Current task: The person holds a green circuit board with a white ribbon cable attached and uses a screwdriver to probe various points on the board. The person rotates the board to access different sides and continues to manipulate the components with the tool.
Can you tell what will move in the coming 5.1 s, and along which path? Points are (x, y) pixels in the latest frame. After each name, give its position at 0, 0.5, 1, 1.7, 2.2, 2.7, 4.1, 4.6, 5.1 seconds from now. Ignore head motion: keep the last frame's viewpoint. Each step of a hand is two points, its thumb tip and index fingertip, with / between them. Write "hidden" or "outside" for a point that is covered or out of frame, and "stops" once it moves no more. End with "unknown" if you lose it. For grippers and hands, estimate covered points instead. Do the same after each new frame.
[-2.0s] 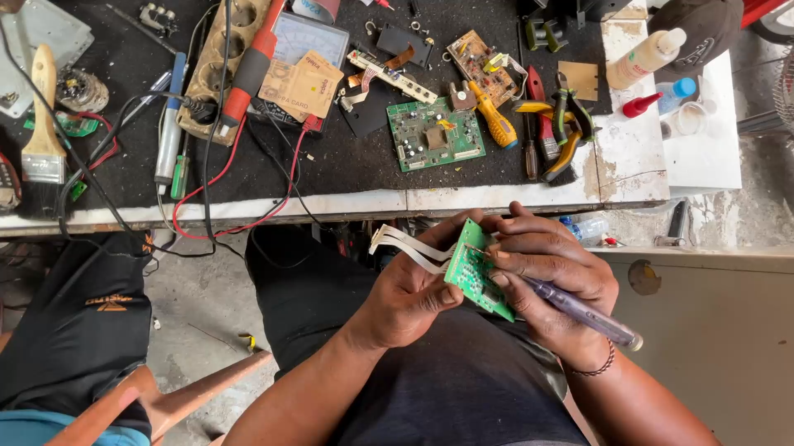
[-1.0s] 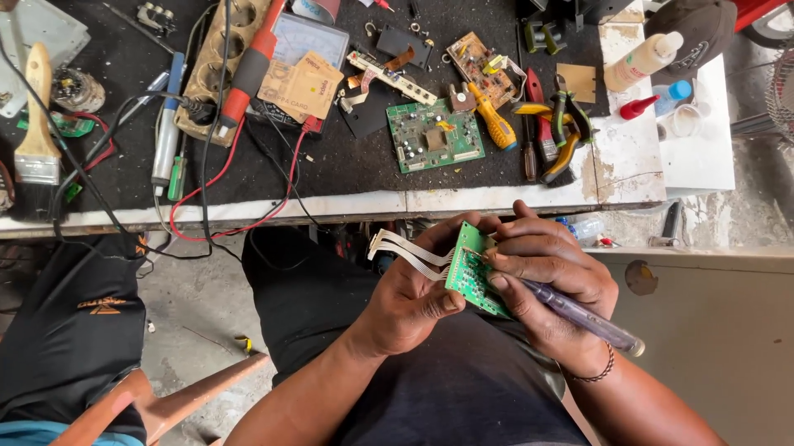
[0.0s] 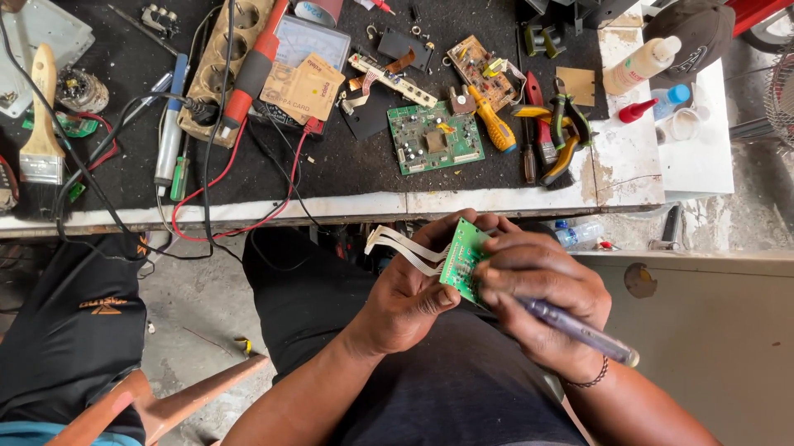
green circuit board with white ribbon cable: (464, 261) (465, 259) (452, 279) (452, 294) (379, 204) (371, 201) (446, 251) (452, 277) (464, 298)
translucent purple screwdriver: (560, 321) (559, 324) (592, 291) (544, 291) (594, 264) (582, 262) (514, 260) (533, 271) (551, 284)
left hand: (455, 295)/(469, 216) (453, 289)/(471, 215) (409, 261)/(474, 213) (432, 259)/(476, 220) (408, 213)/(374, 166) (393, 217)/(374, 186) (473, 259)/(447, 211) (484, 292)/(447, 231) (467, 302)/(472, 267)
right hand: (488, 296)/(485, 282) (484, 302)/(485, 286) (542, 265)/(538, 241) (468, 271)/(483, 254) (538, 233)/(553, 210) (527, 236)/(541, 215) (463, 253)/(486, 227) (472, 249)/(493, 248) (497, 272)/(514, 267)

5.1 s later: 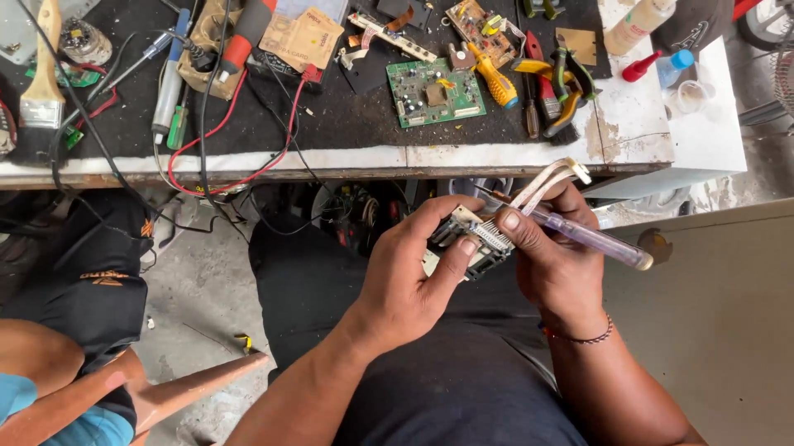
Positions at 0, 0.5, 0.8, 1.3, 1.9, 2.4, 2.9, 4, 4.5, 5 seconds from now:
green circuit board with white ribbon cable: (469, 243) (456, 231) (469, 224) (434, 238) (441, 251) (455, 253) (451, 253) (456, 270) stops
translucent purple screwdriver: (567, 228) (559, 242) (542, 279) (542, 287) (510, 271) (525, 272) (567, 314) (538, 325) stops
left hand: (471, 239)/(478, 205) (456, 239)/(436, 183) (461, 242)/(439, 175) (399, 224)/(444, 177) (406, 228)/(455, 189) (415, 229)/(458, 213) (418, 220)/(477, 203) (433, 231)/(499, 230) stops
right hand: (506, 217)/(525, 212) (514, 247)/(515, 194) (486, 260)/(518, 234) (492, 273)/(516, 245) (449, 316)/(490, 230) (463, 321)/(506, 225) (523, 299)/(506, 275) (487, 314)/(490, 293) (488, 316)/(490, 298) (487, 314)/(487, 301)

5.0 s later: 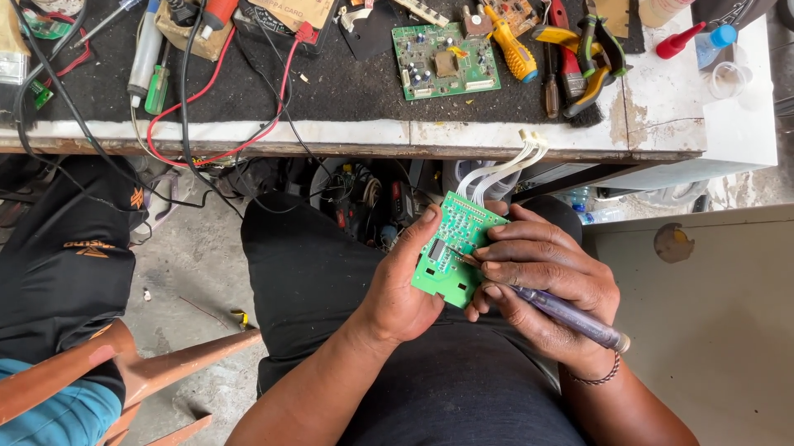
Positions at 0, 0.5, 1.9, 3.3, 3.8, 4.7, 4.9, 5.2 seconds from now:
translucent purple screwdriver: (541, 300) (550, 295) (551, 290) (545, 309) (544, 304) (538, 313) (551, 309) (557, 310)
left hand: (434, 209)/(500, 210) (435, 207)/(498, 228) (433, 206)/(506, 213) (427, 208)/(500, 208) stops
right hand: (489, 288)/(489, 275) (496, 287)/(495, 268) (499, 281)/(501, 266) (488, 292)/(486, 275) (487, 285)/(488, 275) (481, 295)/(481, 278) (495, 288)/(498, 278) (506, 289)/(508, 276)

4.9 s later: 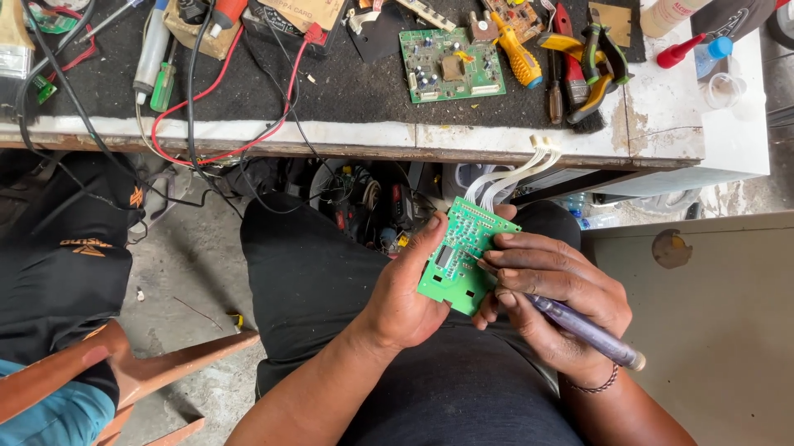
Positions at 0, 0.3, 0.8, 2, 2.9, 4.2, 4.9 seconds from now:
green circuit board with white ribbon cable: (464, 255) (464, 253) (461, 246) (459, 237) (459, 239) (449, 238) (457, 240)
translucent purple screwdriver: (560, 312) (566, 313) (566, 312) (549, 313) (540, 319) (520, 328) (534, 324)
left hand: (438, 215)/(511, 212) (437, 213)/(510, 207) (430, 207)/(498, 195) (421, 208)/(478, 181) (420, 212)/(479, 185) (416, 213)/(470, 186) (444, 276)/(419, 221)
right hand: (504, 291)/(506, 281) (514, 292)/(516, 279) (512, 290)/(514, 280) (491, 295)/(494, 279) (484, 300)/(485, 292) (478, 314)/(464, 296) (489, 312)/(476, 295)

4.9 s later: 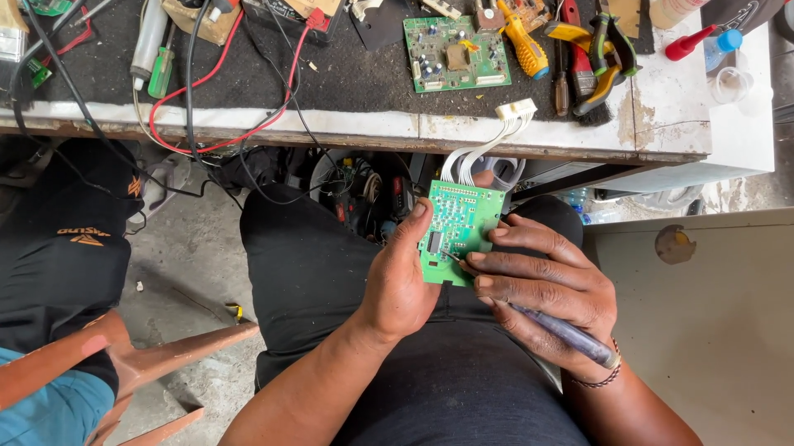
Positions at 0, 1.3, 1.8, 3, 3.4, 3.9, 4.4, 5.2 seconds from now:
green circuit board with white ribbon cable: (459, 233) (456, 235) (452, 230) (445, 215) (444, 216) (444, 218) (445, 217) (471, 206)
translucent purple screwdriver: (538, 317) (531, 319) (525, 319) (577, 302) (578, 301) (581, 303) (581, 302) (545, 247)
left hand: (446, 269)/(422, 214) (447, 267)/(421, 218) (418, 204)/(471, 178) (403, 200)/(460, 153) (401, 198)/(463, 154) (401, 198)/(462, 155) (403, 203)/(464, 159) (437, 226)/(452, 157)
right hand: (492, 305)/(480, 288) (486, 306)/(475, 292) (479, 300)/(468, 289) (525, 278)/(530, 267) (526, 280)/(530, 266) (529, 282)/(533, 268) (529, 282)/(533, 271) (471, 253)/(509, 210)

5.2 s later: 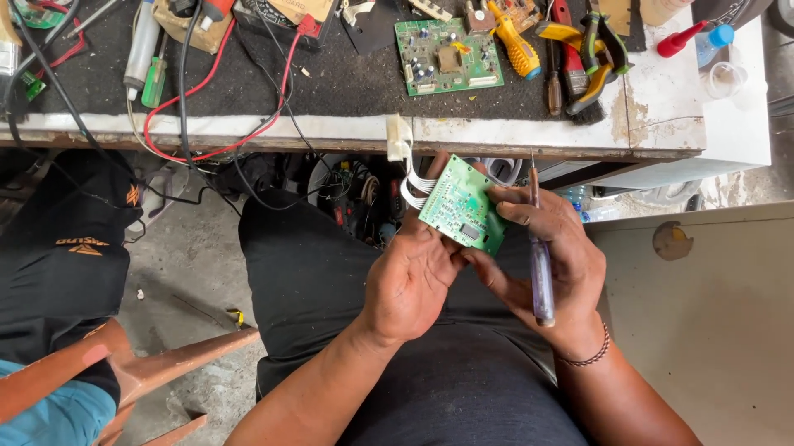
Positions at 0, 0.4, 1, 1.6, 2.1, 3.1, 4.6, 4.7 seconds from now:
translucent purple screwdriver: (540, 248) (542, 231) (533, 240) (530, 246) (533, 243) (540, 238) (536, 241) (532, 242)
left hand: (432, 230)/(445, 160) (467, 236)/(461, 197) (474, 230)/(459, 194) (450, 223)/(453, 198) (434, 223)/(448, 179) (452, 234)/(455, 173) (454, 228)/(461, 170) (455, 225)/(465, 172)
right hand: (466, 256)/(503, 212) (473, 241)/(510, 194) (468, 244)/(502, 209) (455, 257)/(501, 217) (459, 251)/(509, 209) (471, 248)/(517, 201) (458, 259)/(512, 209) (454, 262)/(510, 213)

